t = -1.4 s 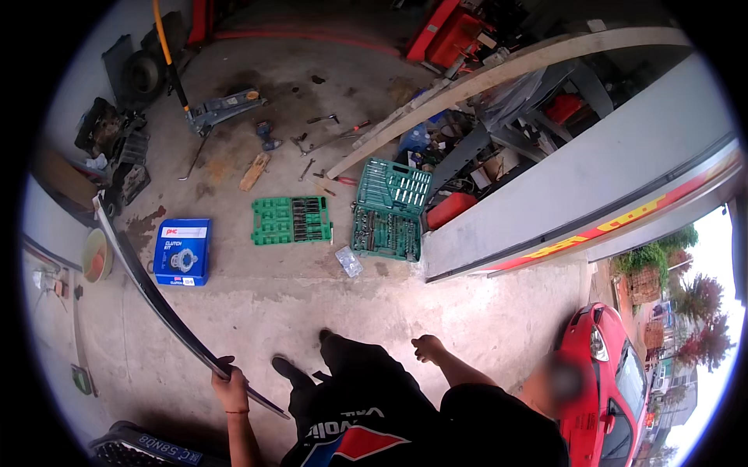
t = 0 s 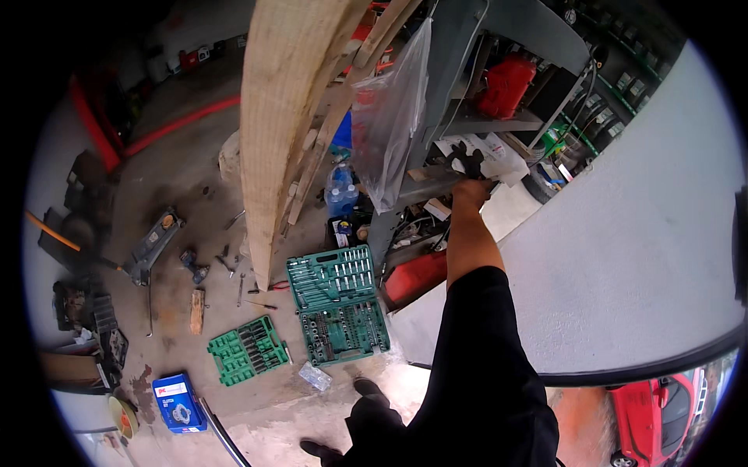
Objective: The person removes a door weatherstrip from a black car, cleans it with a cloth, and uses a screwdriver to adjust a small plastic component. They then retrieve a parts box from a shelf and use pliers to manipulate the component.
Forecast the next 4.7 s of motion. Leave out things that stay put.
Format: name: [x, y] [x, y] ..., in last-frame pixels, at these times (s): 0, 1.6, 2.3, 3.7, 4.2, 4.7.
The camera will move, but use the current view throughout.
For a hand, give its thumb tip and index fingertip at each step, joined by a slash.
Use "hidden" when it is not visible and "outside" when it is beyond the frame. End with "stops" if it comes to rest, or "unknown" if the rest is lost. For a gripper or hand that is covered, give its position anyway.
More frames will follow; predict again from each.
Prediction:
black and chrome door weatherstrip: [224, 438] outside outside outside outside outside
gray knit cloth: [466, 160] outside outside hidden hidden hidden
right hand: [468, 179]/[484, 184] outside outside unknown

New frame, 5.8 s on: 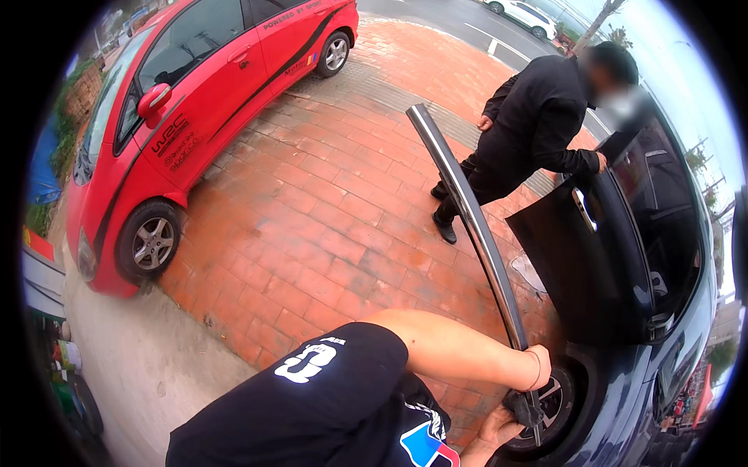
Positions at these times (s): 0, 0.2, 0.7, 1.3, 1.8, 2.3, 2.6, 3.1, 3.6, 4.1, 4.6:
black and chrome door weatherstrip: [500, 292] [472, 312] [478, 351] [482, 353] [492, 353] [486, 374] [484, 384] [489, 379] [510, 402] [535, 383] [538, 300]
gray knit cloth: [522, 407] [535, 409] [556, 431] [521, 442] [563, 410] [459, 304] [380, 239] [485, 270] [565, 460] [574, 424] [552, 390]
left hand: [516, 389]/[521, 382] [519, 398]/[527, 390] [476, 347]/[489, 336] [500, 352]/[507, 355] [502, 371]/[507, 372] [492, 369]/[502, 365] [467, 329]/[477, 326] [444, 318]/[464, 322] [352, 182]/[376, 185] [418, 260]/[440, 265] [538, 315]/[544, 313]
right hand: [530, 414]/[531, 397] [538, 404]/[537, 389] [565, 438]/[569, 426] [529, 452]/[532, 441] [559, 421]/[571, 395] [460, 319]/[476, 319] [384, 280]/[386, 276] [434, 312]/[449, 314] outside/[570, 456] [568, 432]/[574, 422] [553, 402]/[555, 389]

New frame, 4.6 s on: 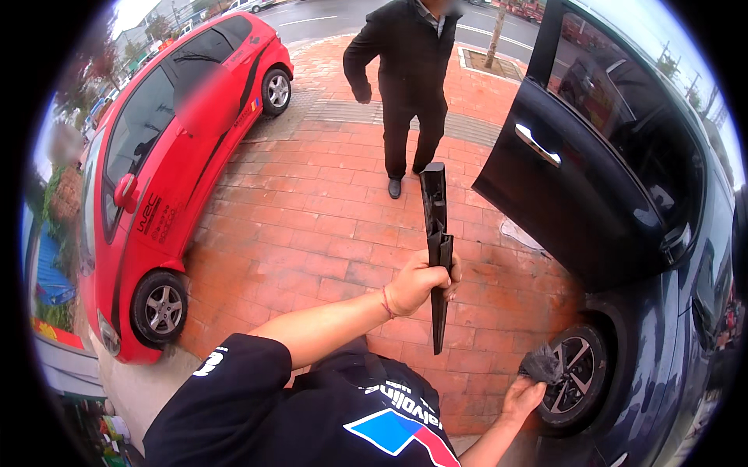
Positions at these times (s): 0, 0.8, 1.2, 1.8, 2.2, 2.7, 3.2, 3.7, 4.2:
black and chrome door weatherstrip: [439, 263] [460, 209] [507, 197] [534, 159] [517, 124] [500, 96] [494, 106] [491, 87] [513, 115]
gray knit cloth: [541, 365] [484, 121] [561, 82] [558, 138] [533, 102] [511, 66] [494, 65] [530, 93] [550, 159]
left hand: [446, 281]/[454, 277] [450, 230]/[450, 229] [497, 214]/[498, 213] [537, 175]/[537, 174] [518, 134]/[516, 132] [491, 100]/[492, 100] [499, 113]/[506, 114] [498, 85]/[497, 95] [523, 85]/[523, 90]
right hand: [544, 379]/[547, 362] [498, 120]/[486, 117] [576, 90]/[564, 76] [553, 137]/[549, 133] [525, 99]/[528, 103] [515, 62]/[513, 64] [496, 60]/[488, 66] [524, 92]/[533, 95] [560, 157]/[562, 161]

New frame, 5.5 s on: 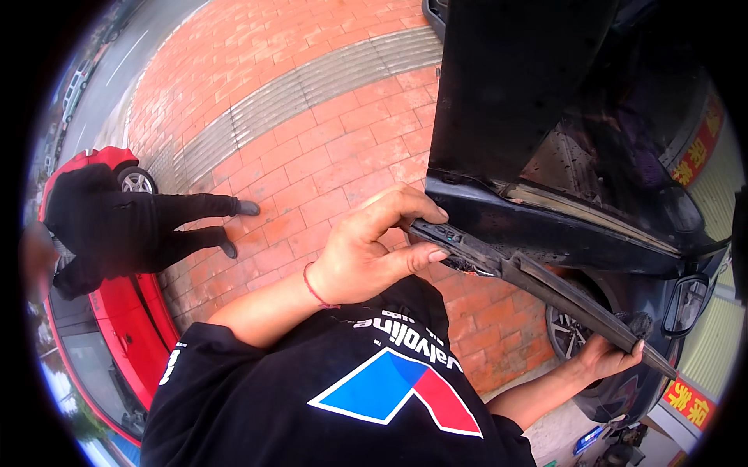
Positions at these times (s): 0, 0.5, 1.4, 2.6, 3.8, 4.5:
black and chrome door weatherstrip: [543, 284] [549, 259] [579, 261] [606, 255] [576, 232] [567, 212]
gray knit cloth: [631, 328] [629, 304] [632, 278] [636, 248] [643, 245] [604, 277]
left hand: [436, 257]/[440, 213] [434, 217]/[419, 187] [384, 204]/[374, 187] [372, 271]/[376, 230] [499, 222]/[466, 186] [447, 210]/[431, 198]
right hand: [639, 347]/[644, 326] [650, 310]/[646, 301] [650, 283]/[643, 274] [673, 251]/[651, 229] [673, 244]/[659, 229] [638, 271]/[617, 267]

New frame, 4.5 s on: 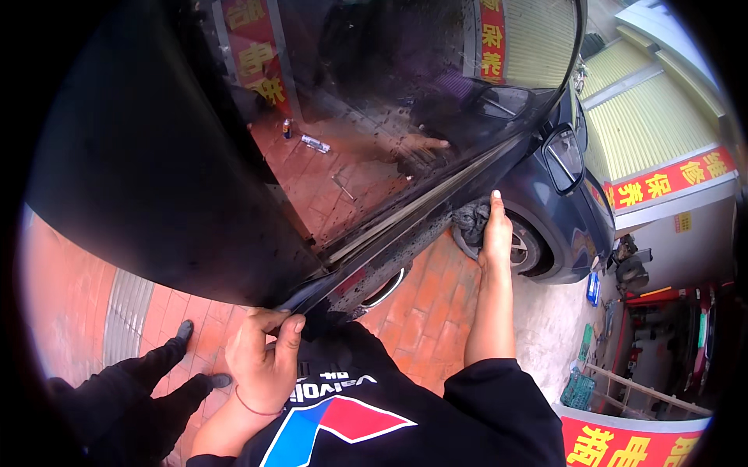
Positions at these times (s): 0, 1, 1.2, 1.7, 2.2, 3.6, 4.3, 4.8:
black and chrome door weatherstrip: [386, 239] [352, 247] [322, 273] [311, 289] [306, 307] hidden [313, 292] [390, 249]
gray knit cloth: [472, 219] [375, 271] [375, 267] [375, 308] [361, 326] [418, 352] [401, 340] [413, 353]
left hand: [302, 318]/[285, 320] [303, 301]/[294, 287] [304, 317]/[285, 286] [302, 311]/[294, 292] [308, 330]/[297, 298] [312, 328]/[290, 306] [307, 312]/[293, 290] [276, 304]/[268, 294]
right hand: [496, 192]/[478, 201] [356, 295]/[351, 277] [359, 293]/[356, 276] [353, 325]/[360, 302] [340, 332]/[341, 318] [386, 346]/[399, 322] [383, 351]/[387, 332] [408, 361]/[406, 350]

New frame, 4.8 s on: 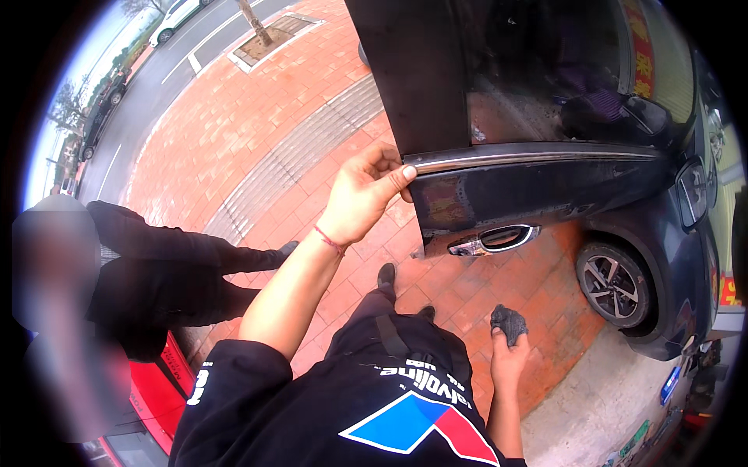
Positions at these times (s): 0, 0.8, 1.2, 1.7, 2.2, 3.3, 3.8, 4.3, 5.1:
black and chrome door weatherstrip: [532, 155] [543, 154] [536, 149] [512, 146] [540, 145] [442, 195] [416, 198] [438, 176] hidden
gray knit cloth: [508, 323] [478, 234] [446, 183] [474, 188] [561, 155] [504, 201] [464, 196] [506, 178] [527, 177]
left hand: [414, 170]/[409, 165] [410, 168]/[405, 165] [408, 169]/[422, 155] [430, 185]/[427, 175] [420, 189]/[427, 174] [394, 214]/[420, 178] [373, 218]/[424, 186] [379, 221]/[418, 198] [421, 178]/[465, 138]
right hand: [500, 329]/[503, 317] [451, 258]/[463, 233] [408, 201]/[423, 174] [462, 186]/[478, 176] [563, 141]/[555, 151] [492, 180]/[515, 192] [424, 191]/[471, 185] [480, 160]/[515, 158] [499, 164]/[536, 165]

